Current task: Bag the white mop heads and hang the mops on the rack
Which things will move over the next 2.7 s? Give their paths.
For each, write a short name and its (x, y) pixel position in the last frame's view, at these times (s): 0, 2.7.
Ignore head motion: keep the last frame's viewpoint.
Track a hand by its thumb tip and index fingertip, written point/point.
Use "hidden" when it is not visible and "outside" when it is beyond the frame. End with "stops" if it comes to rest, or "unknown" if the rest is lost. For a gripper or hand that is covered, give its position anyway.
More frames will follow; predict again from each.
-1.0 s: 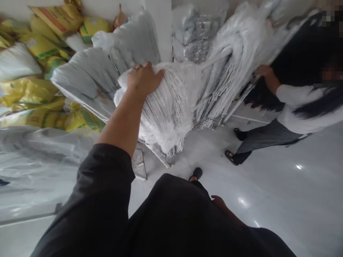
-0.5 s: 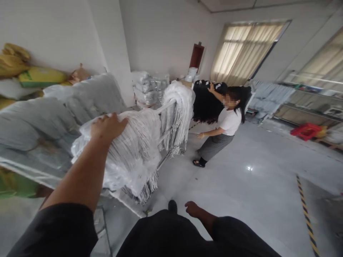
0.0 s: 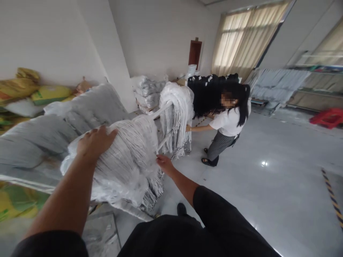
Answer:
white mop head bundle in plastic: (115, 163) (126, 145)
white metal tube rack: (164, 141) (170, 135)
left hand: (119, 129)/(108, 127) (109, 131)/(99, 127)
right hand: (160, 157)/(163, 156) (149, 171)/(142, 165)

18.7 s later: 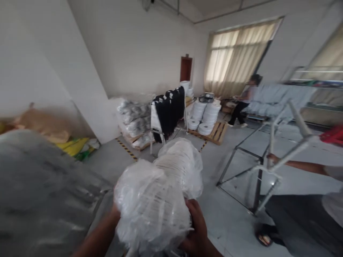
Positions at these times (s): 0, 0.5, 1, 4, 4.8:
white mop head bundle in plastic: (152, 207) (186, 161) (170, 178) stops
white mop head bundle in plastic: hidden (155, 215) (155, 215) (150, 221) outside
right hand: (177, 235)/(187, 203) (202, 173)/(204, 162) (202, 224)/(202, 212) (176, 188)/(177, 175) (165, 251)/(165, 220)

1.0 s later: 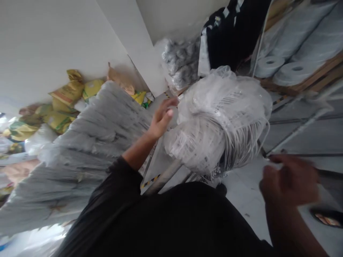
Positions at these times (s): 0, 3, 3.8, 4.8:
white mop head bundle in plastic: (194, 146) (192, 151) (176, 172) (172, 176)
left hand: (175, 112)/(181, 102) (174, 125)/(177, 141) (167, 153)/(160, 156) (166, 148)/(165, 156)
right hand: (247, 169)/(251, 160) (222, 131)/(226, 118) (203, 170)/(205, 153) (189, 196)/(193, 191)

